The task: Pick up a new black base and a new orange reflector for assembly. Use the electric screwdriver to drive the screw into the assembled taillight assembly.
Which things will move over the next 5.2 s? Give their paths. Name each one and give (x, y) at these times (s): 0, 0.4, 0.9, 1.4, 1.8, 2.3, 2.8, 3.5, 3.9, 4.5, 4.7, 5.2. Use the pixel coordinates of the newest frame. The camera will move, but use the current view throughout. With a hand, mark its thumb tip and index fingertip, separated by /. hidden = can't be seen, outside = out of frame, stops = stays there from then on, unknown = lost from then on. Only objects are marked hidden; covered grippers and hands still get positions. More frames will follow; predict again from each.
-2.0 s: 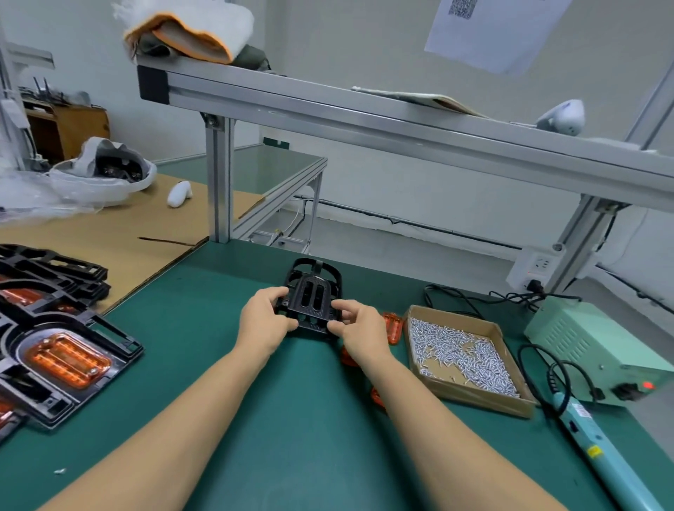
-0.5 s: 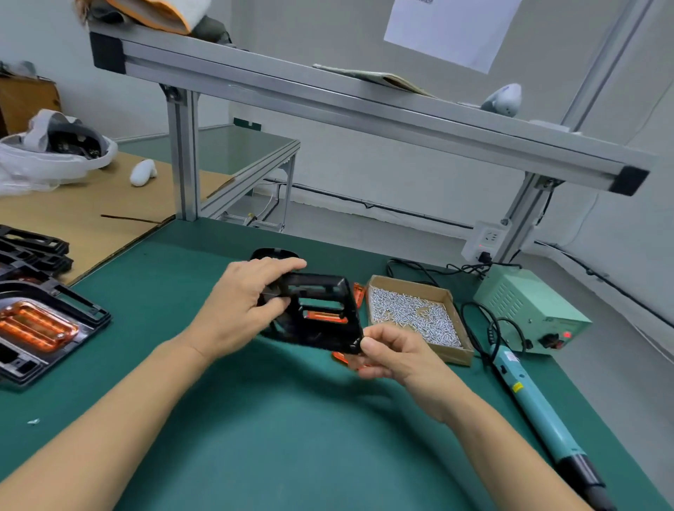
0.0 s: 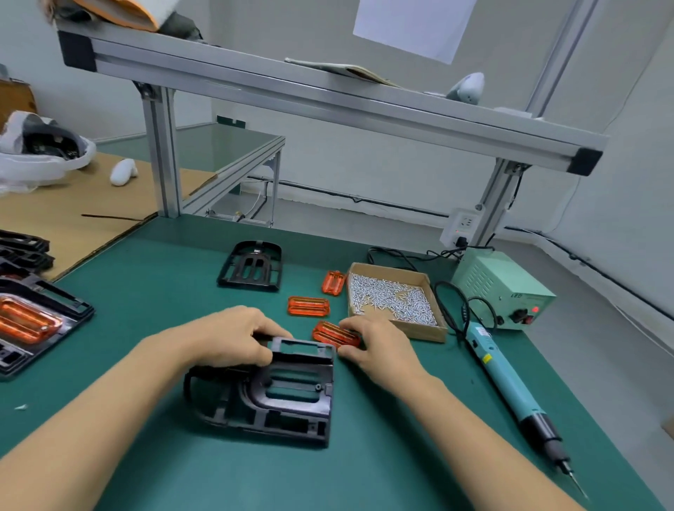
black plastic base: (269, 392) (297, 400) (297, 400) (297, 400) (297, 400) (293, 398) (300, 384) stops
orange reflector: (336, 335) (354, 315) (345, 320) (338, 320) (313, 347) (318, 391) (321, 380) (332, 377) stops
teal electric screwdriver: (511, 388) (511, 388) (511, 388) (511, 388) (511, 388) (511, 388) (511, 388) (504, 381) (501, 382) (544, 356) (566, 328) (544, 315)
left hand: (261, 357)/(303, 352) (307, 343)/(326, 324) (321, 316)/(333, 299) (335, 321)/(332, 304) (330, 333)/(331, 306) (294, 343)/(306, 324) (306, 343)/(306, 325) (360, 293)/(366, 295) (352, 293)/(362, 301) (369, 303)/(370, 311) (374, 305)/(377, 305) (389, 312)/(390, 312)
right hand: (337, 343)/(336, 322) (357, 337)/(368, 284) (345, 343)/(358, 286) (321, 345)/(341, 312) (332, 360)/(326, 325) (333, 404)/(329, 374) (334, 390)/(332, 363) (481, 363)/(502, 351) (482, 377)/(504, 362) (513, 358)/(508, 332) (516, 325)/(529, 303) (495, 297)/(510, 286)

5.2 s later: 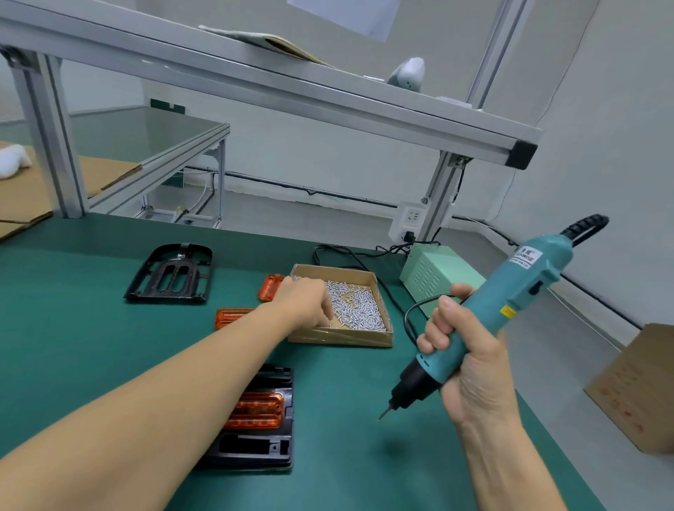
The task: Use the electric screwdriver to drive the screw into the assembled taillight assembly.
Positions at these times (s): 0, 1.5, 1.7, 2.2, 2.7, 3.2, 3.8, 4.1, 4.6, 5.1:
black plastic base: (247, 421) (247, 421) (247, 421) (247, 421) (247, 421) (247, 421) (247, 421) (224, 414) stops
teal electric screwdriver: (487, 316) (463, 309) (436, 303) (417, 306) (417, 308) (409, 315) (377, 299) (336, 308) (304, 298) (264, 298)
small silver screw: hidden hidden (269, 353) (272, 360) (267, 362) (270, 359) (267, 378) (272, 407) (266, 409) (256, 411)
left hand: (333, 319)/(334, 317) (274, 350)/(281, 339) (273, 368)/(279, 350) (279, 370)/(282, 358) (271, 384)/(279, 360) (268, 374)/(277, 361) (243, 392)/(240, 346) (271, 462)/(290, 399) (269, 455)/(290, 400) (269, 453)/(289, 400)
right hand: (437, 306)/(452, 292) (447, 272)/(460, 277) (421, 262)/(437, 267) (409, 262)/(425, 267) (405, 266)/(420, 265) (391, 273)/(409, 264) (359, 272)/(377, 262) (324, 292)/(338, 280) (298, 293)/(312, 278) (270, 304)/(284, 278)

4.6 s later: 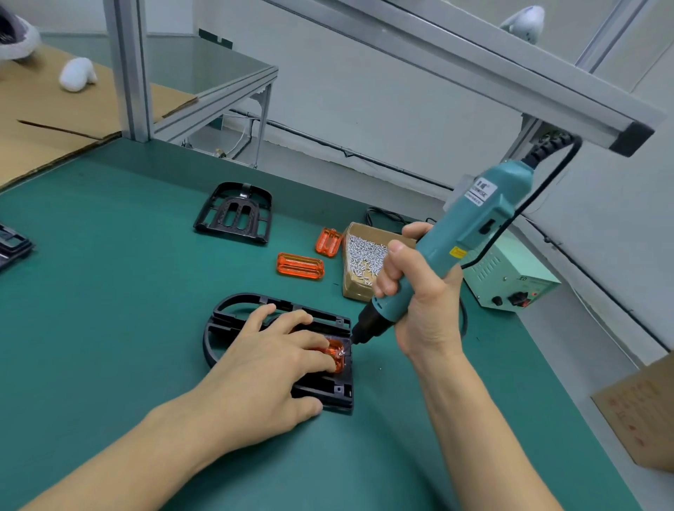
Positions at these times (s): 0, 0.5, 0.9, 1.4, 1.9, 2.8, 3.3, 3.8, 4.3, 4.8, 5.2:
teal electric screwdriver: (444, 249) (430, 240) (423, 238) (424, 245) (525, 234) (543, 314) (545, 314) (561, 317) (569, 282) (544, 267) (542, 266)
left hand: (334, 395)/(353, 349) (334, 393)/(353, 349) (333, 395)/(351, 351) (334, 394)/(353, 351) (334, 393)/(348, 352) (381, 273)/(379, 274) (369, 268)/(368, 274) (369, 266)/(372, 261) (344, 308)/(351, 300) (336, 308)/(345, 299) (334, 311)/(343, 303)
right hand: (387, 247)/(403, 235) (364, 254)/(385, 229) (357, 259)/(382, 254) (359, 267)/(378, 253) (457, 227)/(481, 210) (493, 285)/(517, 282) (492, 285)/(516, 283) (508, 286)/(531, 286) (527, 242)/(550, 243) (502, 230)/(523, 231) (497, 230)/(520, 231)

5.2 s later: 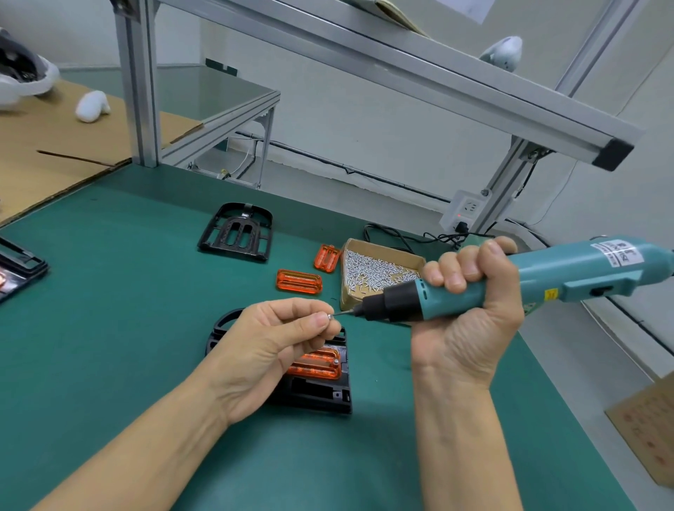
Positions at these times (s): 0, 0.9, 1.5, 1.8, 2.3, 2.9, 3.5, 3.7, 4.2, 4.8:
teal electric screwdriver: (516, 278) (497, 287) (483, 274) (434, 258) (383, 242) (396, 232) (454, 227) (470, 237) (463, 252) (464, 250)
small silver screw: (332, 315) (325, 311) (312, 307) (295, 341) (284, 351) (283, 335) (287, 321) (289, 316) (292, 302) (294, 308)
left hand: (326, 324)/(335, 316) (321, 318)/(328, 307) (301, 324)/(299, 274) (294, 408)/(295, 311) (293, 399)/(296, 301) (292, 356)/(288, 310) (295, 322)/(300, 316) (294, 318)/(299, 308) (290, 314)/(301, 305) (292, 314)/(302, 312)
right hand: (474, 245)/(495, 246) (455, 251)/(476, 252) (441, 238)/(462, 242) (379, 246)/(400, 237) (324, 249)/(342, 233) (340, 234)/(360, 222) (388, 221)/(408, 211) (410, 217)/(431, 210) (419, 218)/(443, 221) (417, 223)/(435, 218)

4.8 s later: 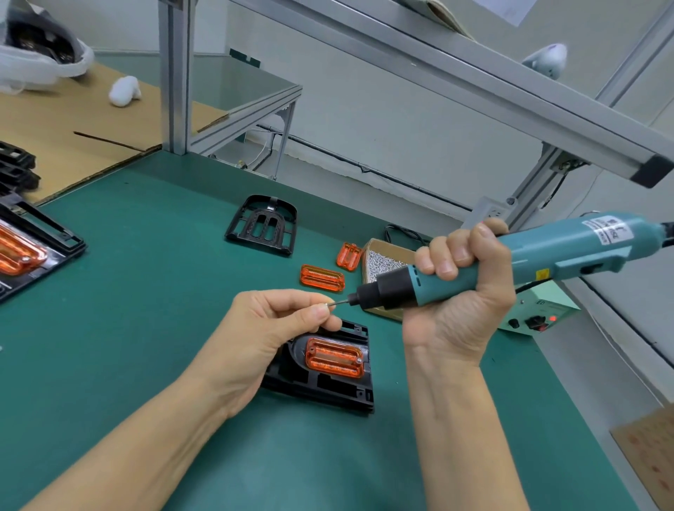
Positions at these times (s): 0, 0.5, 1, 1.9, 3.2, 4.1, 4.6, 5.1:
black plastic base: (316, 360) (316, 360) (313, 359) (313, 359) (323, 364) (331, 359) (332, 358) (347, 354)
orange reflector: (335, 357) (335, 357) (335, 357) (335, 357) (335, 357) (335, 357) (346, 358) (357, 356)
teal electric screwdriver: (511, 260) (461, 237) (389, 233) (344, 220) (517, 193) (523, 405) (524, 408) (571, 439)
small silver screw: (330, 306) (331, 336) (313, 346) hidden hidden hidden hidden (332, 335)
left hand: (328, 311)/(337, 310) (318, 383)/(322, 302) (308, 401)/(308, 287) (308, 398)/(308, 285) (312, 403)/(316, 300) (340, 414)/(345, 293) (333, 408)/(357, 288) (305, 400)/(391, 276)
right hand: (463, 230)/(482, 226) (402, 233)/(422, 222) (343, 242)/(359, 227) (313, 244)/(322, 225) (425, 199)/(451, 180) (489, 371)/(516, 384) (484, 363)/(525, 397) (425, 310)/(406, 289)

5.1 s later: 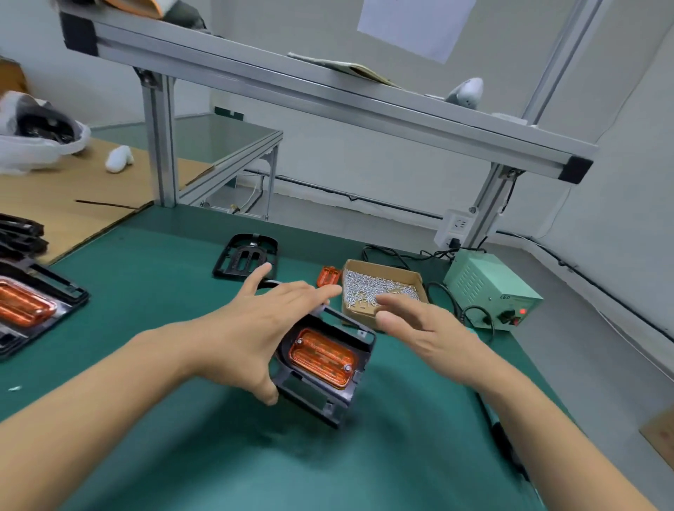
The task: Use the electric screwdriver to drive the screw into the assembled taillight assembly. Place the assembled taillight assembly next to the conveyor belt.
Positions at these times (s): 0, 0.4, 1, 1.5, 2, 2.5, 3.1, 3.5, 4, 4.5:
black plastic base: (313, 356) (267, 299) (26, 239) outside outside outside outside outside outside outside
orange reflector: (322, 357) (280, 309) (49, 253) outside outside outside outside outside outside outside
small silver screw: (347, 368) (299, 325) (72, 270) outside outside hidden hidden hidden hidden hidden
small silver screw: (299, 341) (259, 290) (25, 233) hidden hidden hidden hidden hidden hidden hidden
black taillight assembly with orange reflector: (23, 303) (23, 303) (23, 303) (23, 303) (23, 303) (23, 303) (23, 303) (23, 303) (23, 303) (143, 322)
left hand: (283, 403)/(343, 285) (226, 325)/(252, 231) (47, 248)/outside outside outside outside outside outside outside outside
right hand: (377, 310)/(367, 297) (310, 292)/(297, 270) (95, 237)/(81, 222) outside outside outside outside outside outside/(37, 214) (88, 358)/(87, 272)

